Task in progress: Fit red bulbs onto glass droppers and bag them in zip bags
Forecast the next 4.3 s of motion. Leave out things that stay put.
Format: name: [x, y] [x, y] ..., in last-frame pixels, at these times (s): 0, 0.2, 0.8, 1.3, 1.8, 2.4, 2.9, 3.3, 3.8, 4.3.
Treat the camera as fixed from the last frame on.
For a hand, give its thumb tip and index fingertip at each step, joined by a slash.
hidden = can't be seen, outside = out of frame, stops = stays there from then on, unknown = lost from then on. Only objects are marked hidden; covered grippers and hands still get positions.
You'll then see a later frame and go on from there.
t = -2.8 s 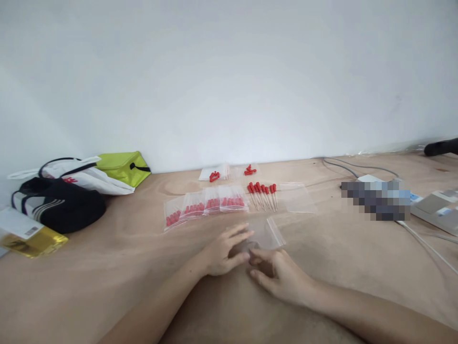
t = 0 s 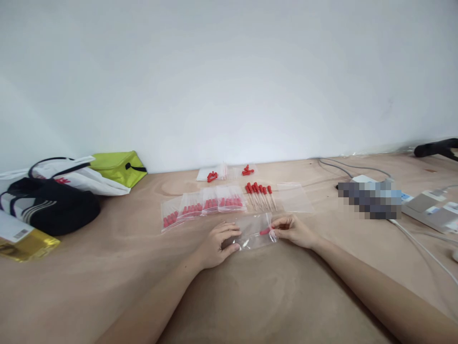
glass dropper with red bulb: [271, 197] [271, 197] [279, 192] [285, 209] [265, 222] [255, 233] stops
glass dropper with red bulb: [267, 198] [267, 198] [267, 198] [267, 198] [267, 198] [267, 197] [287, 202] [277, 213] [257, 227] [254, 228]
right hand: [270, 235]/[269, 235] [274, 234]/[278, 243] [275, 193]/[277, 184] [283, 205]/[295, 195] [270, 223]/[274, 221] [271, 197]/[273, 193] [284, 200]/[292, 188] [281, 207]/[286, 204] [265, 223]/[271, 230] unknown

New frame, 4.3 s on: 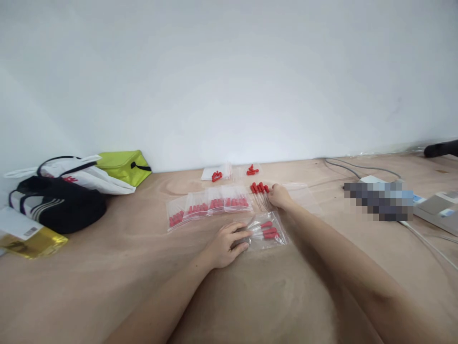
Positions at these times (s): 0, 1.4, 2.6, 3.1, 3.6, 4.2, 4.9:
clear zip bag: [266, 231] [266, 232] [266, 229] [264, 229] [263, 230] [267, 236] [287, 196]
glass dropper with red bulb: [263, 195] [263, 195] [290, 211] [289, 213] [271, 223] hidden hidden
left hand: [247, 245]/[254, 234] [245, 244]/[254, 235] [247, 245]/[255, 232] [247, 246]/[255, 231] [247, 246]/[255, 231] [246, 251]/[258, 236] [252, 258]/[255, 229]

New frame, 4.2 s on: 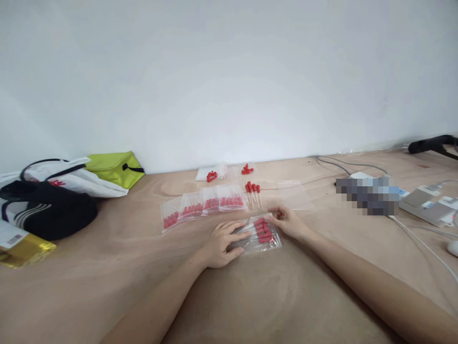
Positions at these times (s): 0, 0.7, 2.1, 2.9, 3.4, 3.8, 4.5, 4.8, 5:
clear zip bag: [260, 234] [281, 194] [277, 198] stops
clear zip bag: [295, 195] hidden [247, 219] [255, 239] [258, 243] stops
glass dropper with red bulb: [259, 196] [259, 196] [259, 196] [258, 196] [262, 188] [286, 213] [286, 213] [282, 215] [290, 211]
left hand: [241, 250]/[253, 235] [248, 257]/[250, 228] [227, 227]/[232, 218] [249, 252]/[253, 241] [240, 253]/[254, 243] [251, 259]/[256, 239] [251, 259]/[256, 238] [250, 259]/[255, 235] [251, 258]/[256, 235]
right hand: [265, 218]/[269, 214] [289, 188]/[291, 191] [260, 223]/[263, 223] [259, 196]/[262, 199] [259, 187]/[261, 193] [283, 211]/[293, 194] [283, 210]/[292, 197] [285, 210]/[287, 203] [293, 205]/[296, 200]

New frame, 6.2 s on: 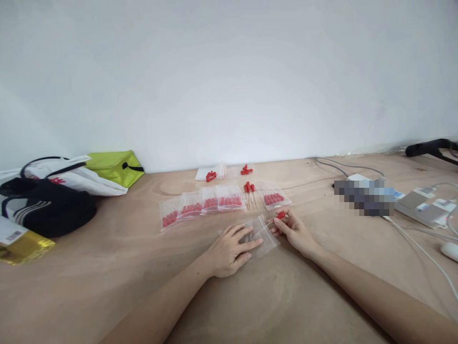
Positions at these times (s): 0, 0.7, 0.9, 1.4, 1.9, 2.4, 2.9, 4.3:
glass dropper with red bulb: [272, 223] [260, 237] [259, 240] [253, 240] stops
glass dropper with red bulb: [254, 195] [254, 195] [254, 195] [254, 195] [253, 195] [291, 205] [282, 212] [254, 237]
left hand: [249, 255]/[263, 243] [242, 252]/[247, 236] [243, 251]/[247, 234] [241, 248]/[239, 242] [239, 249]/[244, 237] [239, 249]/[245, 232] [239, 249]/[245, 231] [241, 249]/[247, 238]
right hand: [276, 219]/[278, 216] [269, 237]/[265, 241] [269, 240]/[262, 237] [268, 217]/[267, 221] [252, 193]/[253, 188] [285, 199]/[295, 185] [285, 205]/[290, 204] [248, 195]/[254, 186]

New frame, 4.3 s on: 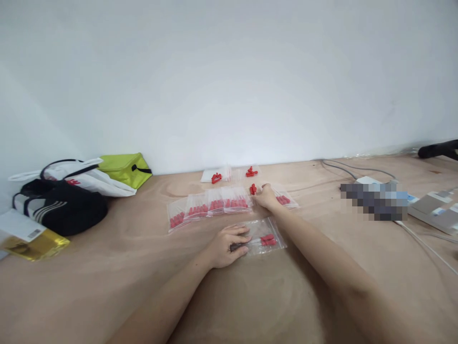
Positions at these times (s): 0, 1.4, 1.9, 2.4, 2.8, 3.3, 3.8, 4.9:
glass dropper with red bulb: [256, 195] [264, 230] [259, 232] [259, 232] [259, 232] [259, 232] hidden hidden
glass dropper with red bulb: [254, 198] [254, 198] [254, 198] [273, 204] [290, 210] [278, 215] [265, 224] hidden
left hand: [247, 250]/[253, 240] [246, 248]/[253, 225] [247, 249]/[255, 237] [246, 250]/[254, 237] [246, 249]/[254, 232] [246, 249]/[253, 234] [246, 248]/[251, 227] [247, 250]/[254, 234]
right hand: [253, 197]/[259, 188] [267, 227]/[274, 230] [269, 205]/[271, 207] unknown

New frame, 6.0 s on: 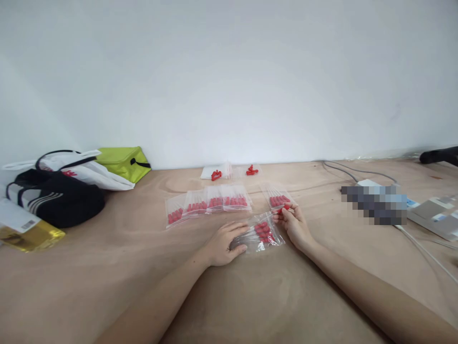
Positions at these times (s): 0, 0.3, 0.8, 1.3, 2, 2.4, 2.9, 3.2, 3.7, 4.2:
clear zip bag: [261, 232] [260, 233] [259, 232] [261, 231] [281, 223] [270, 210] [252, 206] stops
glass dropper with red bulb: [278, 213] [267, 218] [256, 225] hidden hidden hidden hidden hidden hidden hidden
zip bag of red droppers: [235, 198] [235, 198] [235, 198] [235, 198] [235, 198] [224, 200] [218, 203] stops
zip bag of red droppers: [215, 199] [215, 199] [215, 199] [215, 199] [215, 199] [204, 199] [201, 199] stops
zip bag of red droppers: [196, 204] [196, 204] [196, 204] [196, 204] [196, 204] [186, 202] stops
left hand: [245, 248]/[251, 229] [244, 248]/[250, 224] [244, 247]/[249, 225] [244, 248]/[252, 228] [255, 208]/[256, 202] [242, 215]/[244, 208] [250, 224]/[253, 217] [247, 220]/[251, 221] [243, 220]/[248, 218] [243, 218]/[246, 218]
right hand: [282, 208]/[286, 207] [272, 214]/[278, 214] [263, 220]/[263, 225] [268, 216]/[269, 213] [293, 209]/[295, 214] [282, 207]/[286, 210] [267, 216]/[270, 212] [272, 216]/[267, 215] stops

